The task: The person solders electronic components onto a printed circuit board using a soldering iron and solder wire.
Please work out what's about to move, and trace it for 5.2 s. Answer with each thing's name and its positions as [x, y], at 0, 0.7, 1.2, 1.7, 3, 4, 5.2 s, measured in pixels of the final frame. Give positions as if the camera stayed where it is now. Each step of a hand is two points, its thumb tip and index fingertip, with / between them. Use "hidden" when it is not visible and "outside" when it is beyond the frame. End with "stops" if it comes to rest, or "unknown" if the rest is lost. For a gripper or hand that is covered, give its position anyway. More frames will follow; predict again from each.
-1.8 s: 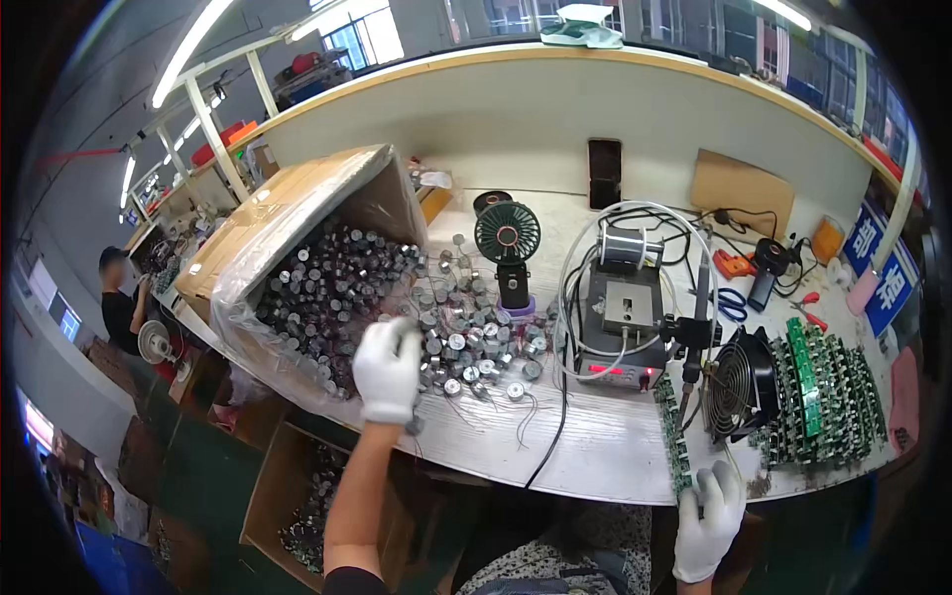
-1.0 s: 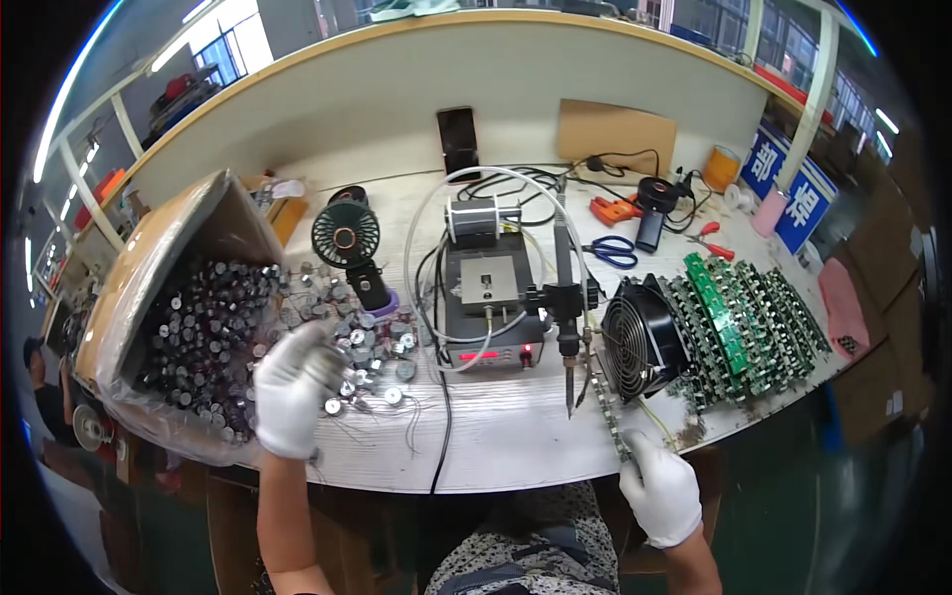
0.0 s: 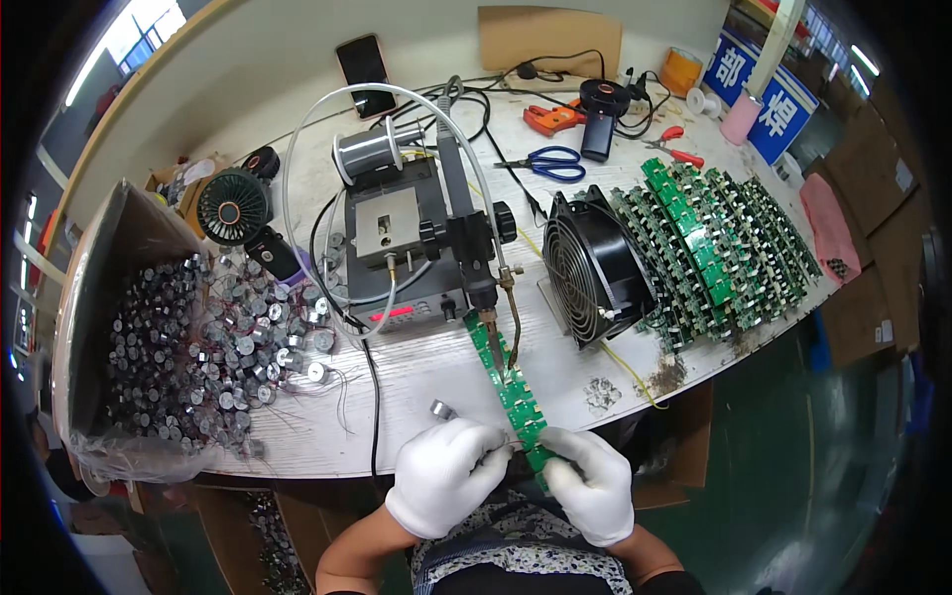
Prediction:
long green circuit board strip: [510, 390] [521, 369] [521, 372] [526, 326] [528, 280] [520, 294] [521, 288]
left hand: [502, 451]/[497, 444] [505, 443]/[500, 433] [486, 425]/[477, 419] [489, 421]/[485, 415] [476, 388]/[472, 382] [487, 392]/[477, 389] [483, 393]/[472, 383]
right hand: [549, 465]/[545, 436] [533, 457]/[533, 430] [543, 451]/[551, 409] [533, 430]/[546, 381] [522, 396]/[543, 332] [518, 396]/[536, 335] [515, 406]/[532, 344]

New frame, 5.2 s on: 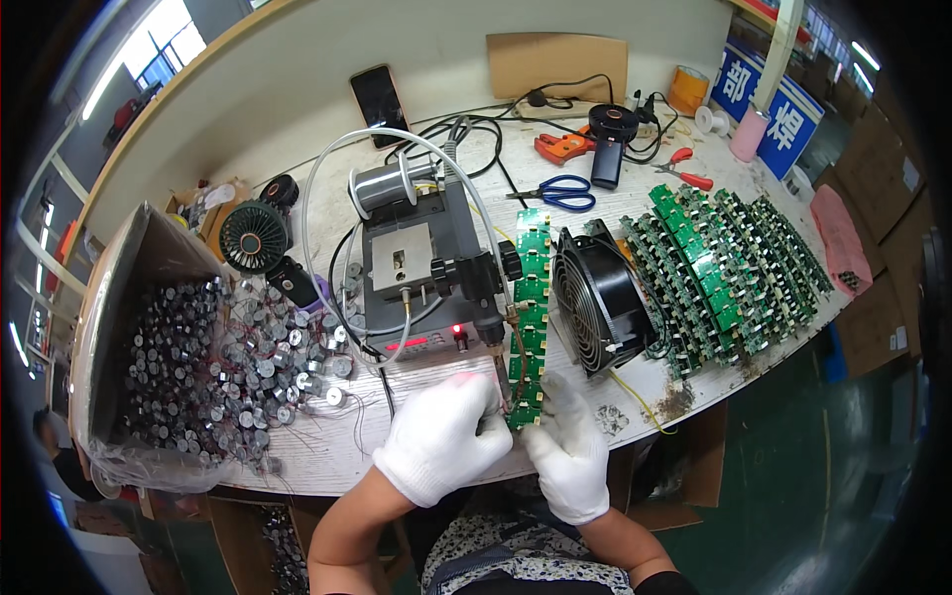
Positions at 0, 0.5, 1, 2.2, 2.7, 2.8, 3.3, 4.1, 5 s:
long green circuit board strip: [531, 317] [536, 315] [521, 337] [525, 384] [518, 394] [517, 392] [518, 389] [519, 386] [525, 344]
small silver motor with wires: hidden hidden hidden hidden [422, 418] [438, 413] [446, 417] [445, 421] hidden
left hand: [493, 419]/[483, 409] [498, 418]/[484, 408] [494, 423]/[487, 415] [365, 408]/[360, 399] [472, 448]/[472, 440] [489, 454]/[488, 443] [492, 453]/[490, 447] [495, 452]/[493, 444] [494, 426]/[494, 431]
right hand: [524, 431]/[542, 371] [527, 432]/[549, 371] [529, 432]/[544, 372] [538, 470]/[538, 453] [528, 472]/[525, 440] [529, 470]/[527, 436] [528, 472]/[527, 438] [528, 474]/[528, 439] [523, 451]/[545, 388]

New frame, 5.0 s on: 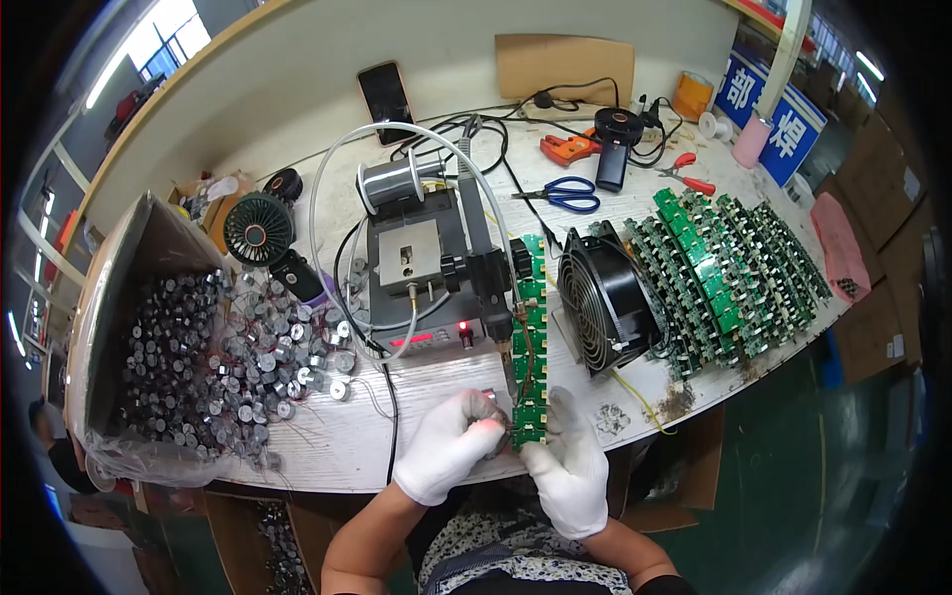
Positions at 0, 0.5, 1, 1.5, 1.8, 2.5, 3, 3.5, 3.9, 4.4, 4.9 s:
left hand: [497, 424]/[496, 429] [497, 407]/[494, 409] [498, 407]/[494, 411] [500, 412]/[495, 413] [499, 412]/[493, 410] [500, 419]/[493, 415] stops

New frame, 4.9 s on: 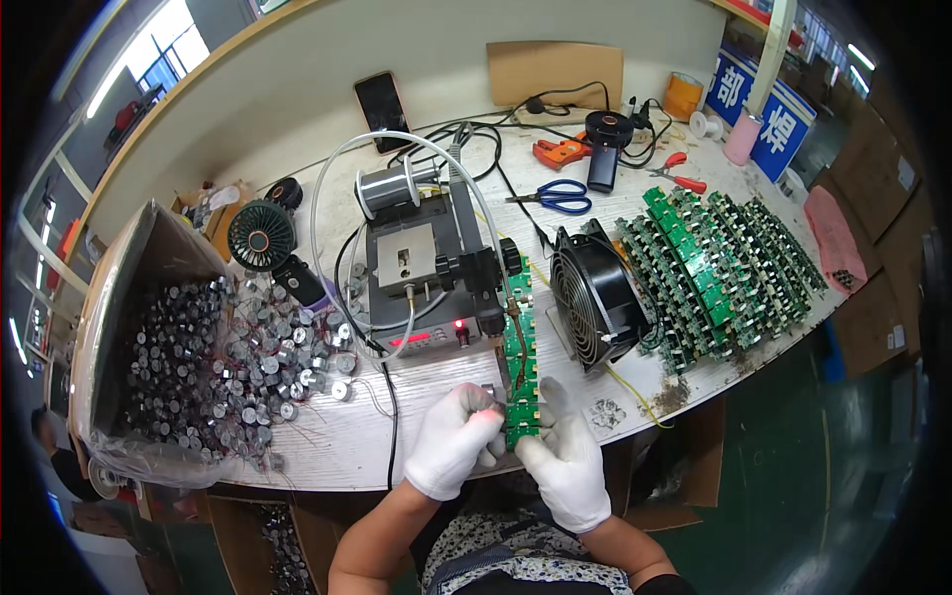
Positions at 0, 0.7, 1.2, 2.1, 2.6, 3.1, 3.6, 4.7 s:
long green circuit board strip: [521, 353] [526, 339] [524, 346] [528, 369] [517, 374] [514, 378] [523, 376] [531, 376]
small silver motor with wires: [488, 390] hidden hidden [467, 399] stops
small silver motor with wires: hidden hidden hidden [345, 363] [386, 433] [499, 476] [445, 478] [444, 427]
left hand: [496, 415]/[496, 416] [496, 401]/[494, 405] [497, 405]/[494, 408] [362, 394]/[358, 380] [394, 437]/[379, 420] [505, 486]/[492, 456] [446, 471]/[456, 452] [493, 457]/[489, 447]
right hand: [522, 442]/[544, 379] [522, 435]/[544, 368] [522, 437]/[542, 373] [532, 455]/[530, 422] [515, 472]/[512, 451] [510, 477]/[507, 450] [520, 465]/[520, 453] [527, 462]/[525, 438]

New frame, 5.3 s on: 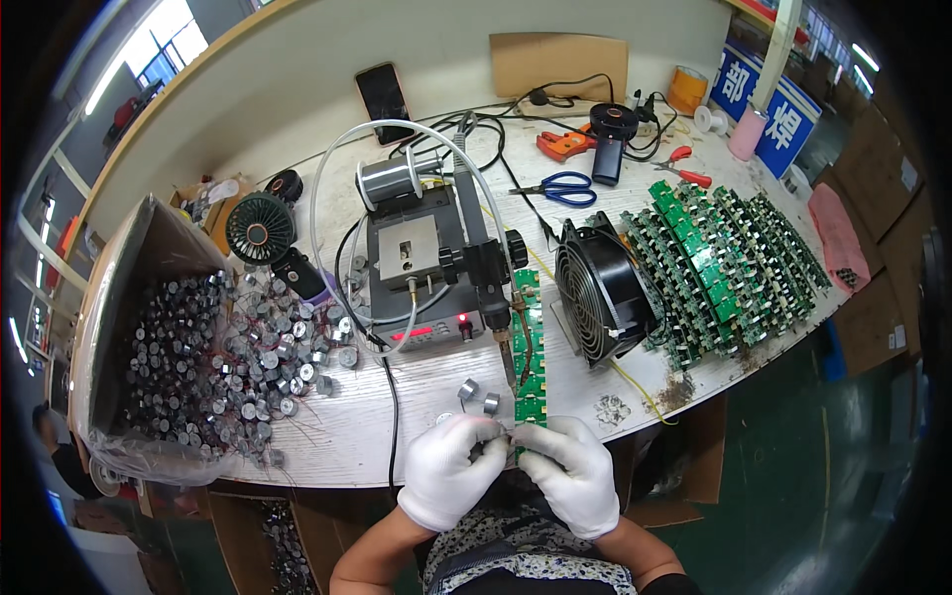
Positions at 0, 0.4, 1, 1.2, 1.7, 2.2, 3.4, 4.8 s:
long green circuit board strip: [530, 364] [535, 361] [535, 360] [534, 358] [533, 355] [532, 338] [532, 341] [525, 350]
small silver motor with wires: [469, 391] [469, 391] [469, 382] [470, 382] [470, 383] [465, 373] [466, 367] hidden
small silver motor with wires: [491, 403] [491, 403] [493, 397] hidden hidden hidden [492, 383] hidden
left hand: [501, 441]/[494, 434] [507, 445]/[501, 435] [500, 427]/[497, 416] [501, 424]/[499, 415] [501, 412]/[499, 413] [498, 400]/[495, 400] [503, 405]/[495, 396] [499, 409]/[487, 407]
right hand: [526, 457]/[521, 428] [525, 459]/[522, 437] [528, 463]/[561, 395] [523, 458]/[551, 396] [517, 452]/[539, 389] [513, 441]/[544, 373] [510, 442]/[543, 375] [513, 452]/[539, 390]

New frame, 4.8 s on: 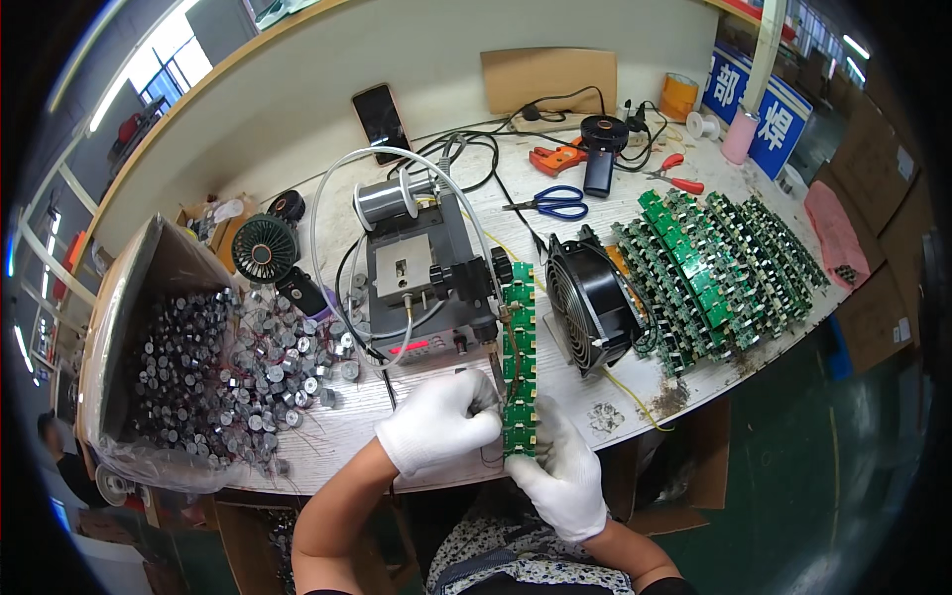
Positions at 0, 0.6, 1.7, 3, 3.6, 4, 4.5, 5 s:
long green circuit board strip: [519, 361] [519, 354] [520, 369] [519, 399] [509, 407] stops
small silver motor with wires: hidden hidden hidden [437, 434] [431, 435] [431, 435] [431, 435] [426, 407]
small silver motor with wires: hidden hidden hidden [348, 342] [424, 451] hidden hidden hidden
left hand: [494, 418]/[483, 417] [492, 412]/[480, 405] [497, 415]/[495, 427] [357, 380]/[353, 368] [432, 449]/[415, 427] [499, 488]/[500, 471] [472, 473]/[477, 463] [439, 440]/[441, 424]
right hand: [508, 460]/[534, 400] [508, 457]/[537, 396] [519, 457]/[535, 391] [536, 450]/[548, 393] [516, 467]/[514, 448] [511, 475]/[512, 456] [520, 470]/[520, 460] [512, 461]/[511, 449]

